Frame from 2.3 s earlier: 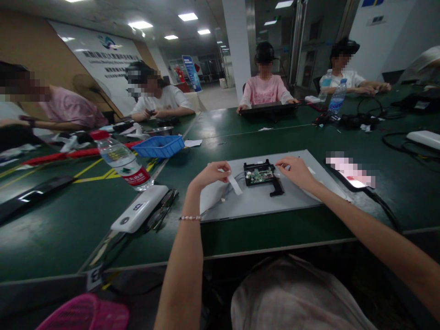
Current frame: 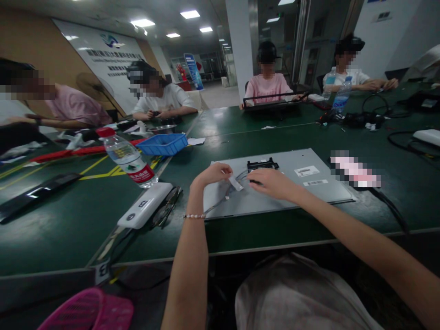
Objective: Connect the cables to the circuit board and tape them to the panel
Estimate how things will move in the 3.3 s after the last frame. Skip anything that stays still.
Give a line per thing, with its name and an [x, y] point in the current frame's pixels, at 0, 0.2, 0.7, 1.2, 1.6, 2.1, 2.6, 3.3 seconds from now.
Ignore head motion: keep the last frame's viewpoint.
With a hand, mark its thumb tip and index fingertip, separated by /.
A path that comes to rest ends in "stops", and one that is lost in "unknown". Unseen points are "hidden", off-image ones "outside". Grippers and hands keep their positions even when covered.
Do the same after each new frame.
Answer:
long white tape strip: [235, 183] [228, 179] [227, 178] [226, 176] stops
short white tape strip: hidden hidden [281, 174] [289, 167] stops
left hand: [231, 176]/[232, 177] [225, 172]/[228, 173] [227, 168]/[229, 163] [254, 168]/[253, 157] [263, 177]/[256, 158] unknown
right hand: [252, 184]/[247, 180] [277, 162]/[274, 162] [282, 174]/[280, 173] [291, 164]/[291, 165] [273, 160]/[270, 156] [274, 155]/[270, 156] [285, 156]/[281, 152] [267, 155]/[264, 156]

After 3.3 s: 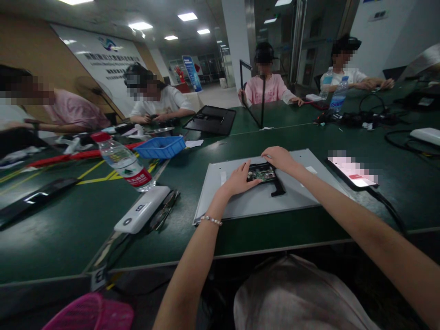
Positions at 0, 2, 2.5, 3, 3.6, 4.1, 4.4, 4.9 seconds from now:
short white tape strip: [287, 168] [287, 168] [287, 168] [287, 168] [285, 168] [281, 167] [276, 171] hidden
left hand: [261, 181]/[251, 160] [260, 181]/[250, 161] [259, 180]/[250, 161] [259, 180]/[250, 161] [259, 180]/[250, 160] [259, 180]/[251, 159] [262, 177]/[270, 166] [270, 183]/[278, 173]

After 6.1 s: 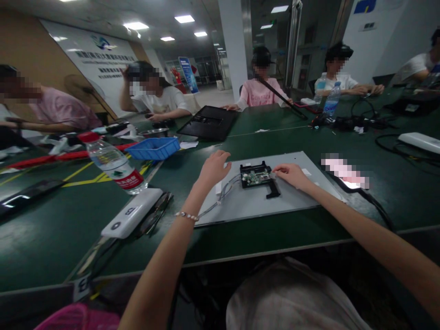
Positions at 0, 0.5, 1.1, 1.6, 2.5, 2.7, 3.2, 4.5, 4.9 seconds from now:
long white tape strip: [219, 187] [217, 183] [219, 182] [221, 179] [223, 186] [223, 185] [227, 191] [226, 190] [222, 187]
left hand: [231, 163]/[232, 156] [218, 178]/[221, 171] [220, 171]/[221, 170] [222, 172]/[221, 168] [224, 177]/[227, 176] [224, 178]/[228, 177] [229, 189]/[228, 187] [224, 177]/[225, 177] [222, 179]/[225, 179]
right hand: [277, 173]/[273, 173] [277, 172]/[273, 173] [277, 173]/[272, 173] [277, 173]/[272, 174] [236, 194]/[227, 193] [231, 194]/[230, 197] [235, 200]/[233, 202] [240, 191]/[231, 184] [277, 164]/[272, 162]

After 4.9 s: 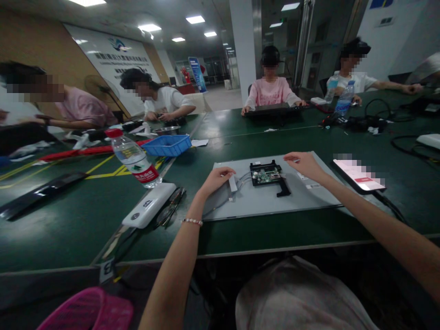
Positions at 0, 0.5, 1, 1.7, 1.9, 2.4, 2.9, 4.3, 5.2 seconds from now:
left hand: [233, 174]/[235, 175] [230, 173]/[234, 164] [229, 171]/[233, 164] [255, 160]/[256, 162] [253, 160]/[255, 164] [258, 160]/[260, 163] [255, 163]/[253, 153] [258, 187]/[254, 160] [258, 188]/[253, 162]
right hand: [288, 162]/[283, 160] [284, 177]/[281, 171] [292, 169]/[293, 176] [292, 167]/[289, 168] [292, 167]/[289, 167] [292, 166]/[289, 166] [293, 165]/[290, 165] [281, 181]/[271, 157] [282, 182]/[273, 159]

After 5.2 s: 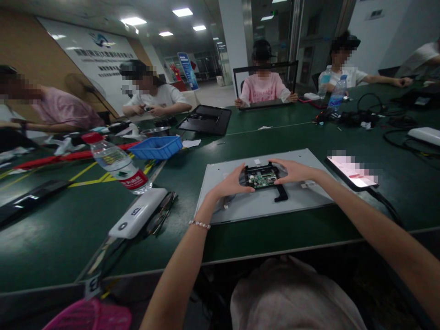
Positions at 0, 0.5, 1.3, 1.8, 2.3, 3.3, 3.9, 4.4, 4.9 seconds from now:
right hand: [277, 183]/[267, 160] [278, 184]/[267, 162] [259, 163]/[257, 165] [254, 167]/[253, 168] [255, 165]/[251, 166] [289, 165]/[285, 162] [291, 171]/[286, 167] [290, 175]/[286, 172] [290, 174]/[288, 175]

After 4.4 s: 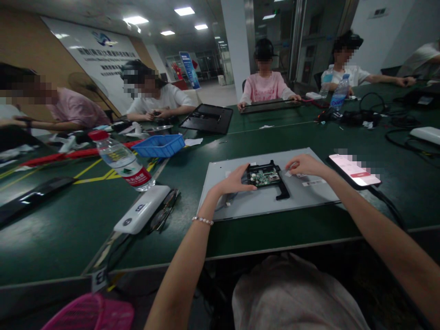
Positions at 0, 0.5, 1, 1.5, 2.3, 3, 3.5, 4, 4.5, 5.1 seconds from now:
long white tape strip: hidden hidden hidden hidden [224, 178] [228, 171] [230, 183] [232, 186] [235, 188] [239, 190]
left hand: [254, 189]/[249, 164] [254, 189]/[250, 164] [254, 189]/[249, 164] [254, 183]/[248, 160] [219, 170]/[214, 169] [224, 167]/[224, 168] [229, 170]/[224, 177] [228, 179]/[231, 178] [232, 181]/[235, 181] [240, 187]/[237, 182]
right hand: [291, 174]/[287, 171] [292, 172]/[290, 173] [285, 176]/[282, 177] [285, 175]/[282, 174] [283, 167]/[280, 169] [278, 169]/[275, 170] [279, 168]/[276, 169] [263, 198]/[252, 195] [254, 215]/[240, 197] [253, 209]/[243, 199]

